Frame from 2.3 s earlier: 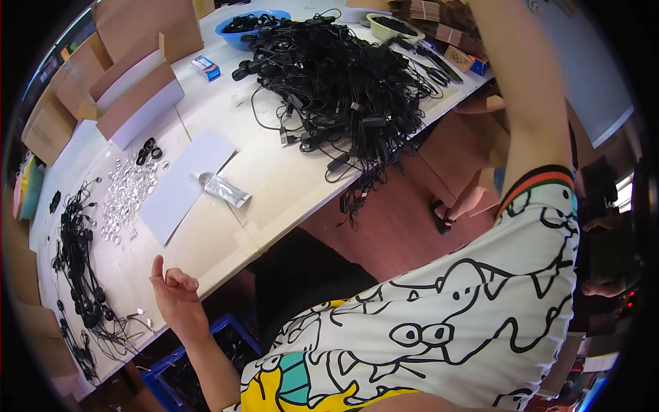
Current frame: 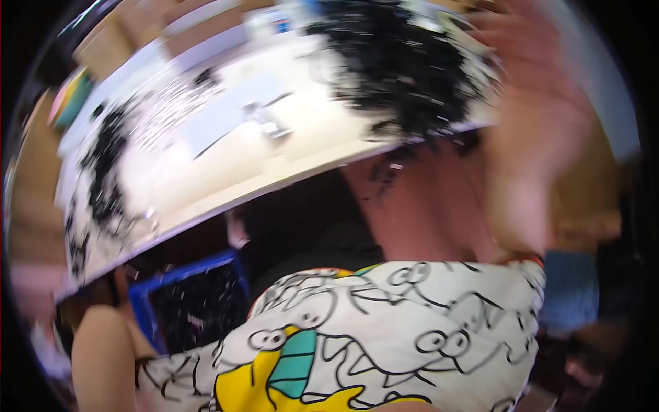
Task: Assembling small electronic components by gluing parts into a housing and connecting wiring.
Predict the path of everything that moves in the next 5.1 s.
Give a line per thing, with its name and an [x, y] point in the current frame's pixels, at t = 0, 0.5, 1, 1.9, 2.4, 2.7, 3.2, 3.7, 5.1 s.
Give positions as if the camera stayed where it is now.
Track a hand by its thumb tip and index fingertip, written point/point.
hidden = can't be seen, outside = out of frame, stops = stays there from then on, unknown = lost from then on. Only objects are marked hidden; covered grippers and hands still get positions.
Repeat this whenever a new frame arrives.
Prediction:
black gooseneck lamp with wired LED: hidden hidden hidden [79, 162] [48, 151] [107, 156] [187, 196] [229, 241] [213, 228]
right hand: [429, 72]/[421, 42] [431, 107]/[421, 71] [171, 101]/[153, 82] [175, 183]/[168, 187] [175, 183]/[168, 184] [171, 102]/[159, 113] [241, 225]/[241, 226] [289, 259]/[284, 246] [264, 273]/[253, 256]

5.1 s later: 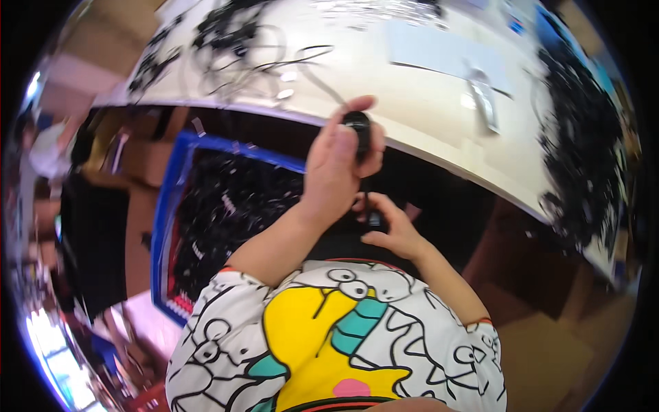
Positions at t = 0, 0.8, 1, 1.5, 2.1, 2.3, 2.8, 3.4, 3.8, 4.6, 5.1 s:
black gooseneck lamp with wired LED: [361, 154] [230, 141] [174, 127] [383, 172] [411, 213] [409, 185] [408, 187] [421, 202] stops
left hand: [340, 127]/[368, 102] [149, 130]/[212, 40] [102, 148]/[162, 47] [391, 198]/[405, 146] [411, 230]/[420, 198] [375, 177]/[384, 164] [387, 179]/[385, 179] [397, 190]/[393, 190] [399, 192]/[394, 190] [398, 194]/[395, 192] [408, 202]/[404, 200]
right hand: [364, 231]/[362, 205] [394, 204]/[395, 204] [393, 205]/[396, 204] [445, 188]/[446, 167] [413, 189]/[410, 186] [412, 198]/[415, 190] [422, 195]/[416, 187] [429, 192]/[424, 200] [421, 196]/[415, 206] [423, 197]/[420, 201] [426, 198]/[420, 206]

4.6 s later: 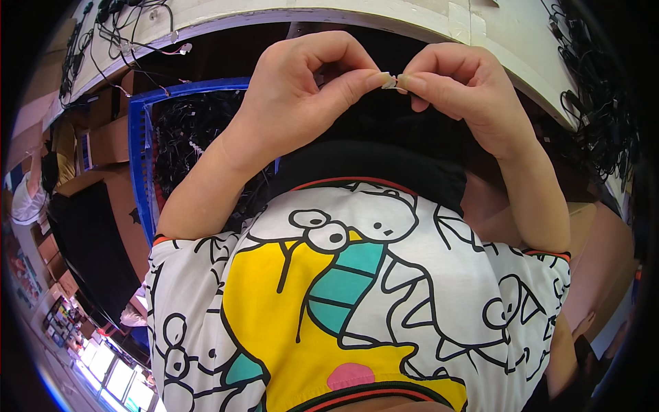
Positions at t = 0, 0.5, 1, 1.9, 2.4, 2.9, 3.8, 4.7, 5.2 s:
black gooseneck lamp with wired LED: [399, 85] [401, 92] [408, 64] [402, 57] [410, 49] [352, 83] [295, 67] hidden hidden
silver glue tube: outside outside outside outside outside outside outside [490, 0] [512, 10]
left hand: [369, 80]/[365, 79] [386, 90]/[380, 88] [381, 57]/[386, 62] [389, 57]/[395, 66] [400, 57]/[405, 51] [315, 54]/[331, 40] [323, 74]/[317, 63] [286, 27]/[277, 31] unknown
right hand: [409, 80]/[405, 89] [415, 80]/[406, 94] [422, 71]/[416, 55] [421, 79]/[411, 66] [417, 75]/[406, 56] [403, 80]/[410, 71] outside outside/[480, 6] outside/[481, 6]

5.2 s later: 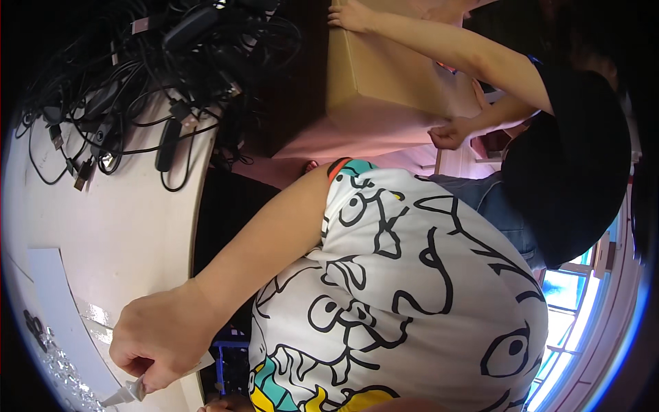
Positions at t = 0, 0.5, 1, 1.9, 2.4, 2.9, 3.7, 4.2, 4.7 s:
black gooseneck lamp with wired LED: hidden hidden hidden hidden hidden hidden outside [210, 400] [230, 403]
silver glue tube: [157, 379] [168, 379] [167, 383] [166, 393] hidden hidden [164, 371] [180, 380] [214, 405]
right hand: [160, 391]/[159, 370] [161, 394]/[160, 374] [168, 394]/[167, 375] [176, 397]/[172, 379] unknown

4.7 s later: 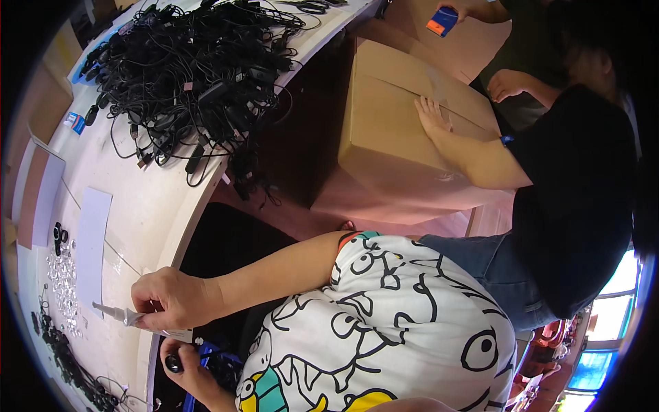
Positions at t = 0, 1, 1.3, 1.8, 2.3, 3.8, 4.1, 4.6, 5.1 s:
black gooseneck lamp with wired LED: [175, 363] [189, 349] [195, 358] [190, 360] [175, 365] [178, 370] [176, 370] [171, 363] [167, 379]
silver glue tube: [149, 322] [160, 300] [171, 308] [172, 312] [182, 334] [191, 343] [189, 343] [186, 334] [183, 298]
left hand: [182, 347]/[179, 342] [199, 335]/[192, 332] [204, 346]/[198, 342] [197, 347]/[184, 337] [178, 350]/[169, 342] [182, 356]/[175, 348] [179, 356]/[173, 349] [178, 354]/[162, 341] [158, 393]/[166, 357]
right hand: [148, 329]/[154, 314] [183, 335]/[176, 329] [183, 340]/[177, 333] [167, 330]/[174, 325] [169, 347]/[170, 340] [172, 357]/[177, 349] [170, 358]/[176, 349] [159, 345]/[169, 340] [143, 311]/[165, 330]

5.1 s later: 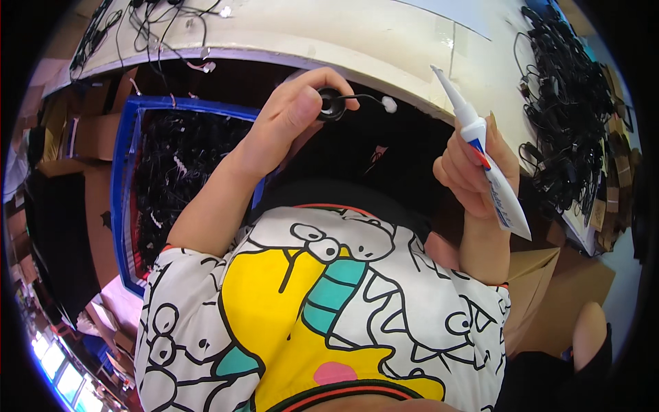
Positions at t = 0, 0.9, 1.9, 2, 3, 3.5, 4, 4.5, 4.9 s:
black gooseneck lamp with wired LED: [329, 104] [334, 119] [336, 112] [337, 114] [300, 62] [313, 73] [324, 97] [313, 98] [275, 108]
silver glue tube: [488, 170] [436, 171] [424, 153] [423, 155] [445, 28] stops
left hand: [320, 90]/[353, 101] [350, 136]/[344, 125] [352, 135]/[346, 119] [352, 136]/[346, 120] [295, 71]/[321, 37] [326, 72]/[323, 13] [318, 72]/[325, 22] [321, 110]/[311, 60] [262, 81]/[270, 48]
right hand: [493, 120]/[475, 150] [406, 120]/[402, 156] [384, 115]/[382, 134] [382, 117]/[381, 138] [377, 55]/[373, 72] [331, 159]/[324, 156] [323, 158]/[320, 152] [322, 169]/[321, 162] [305, 164]/[308, 155]

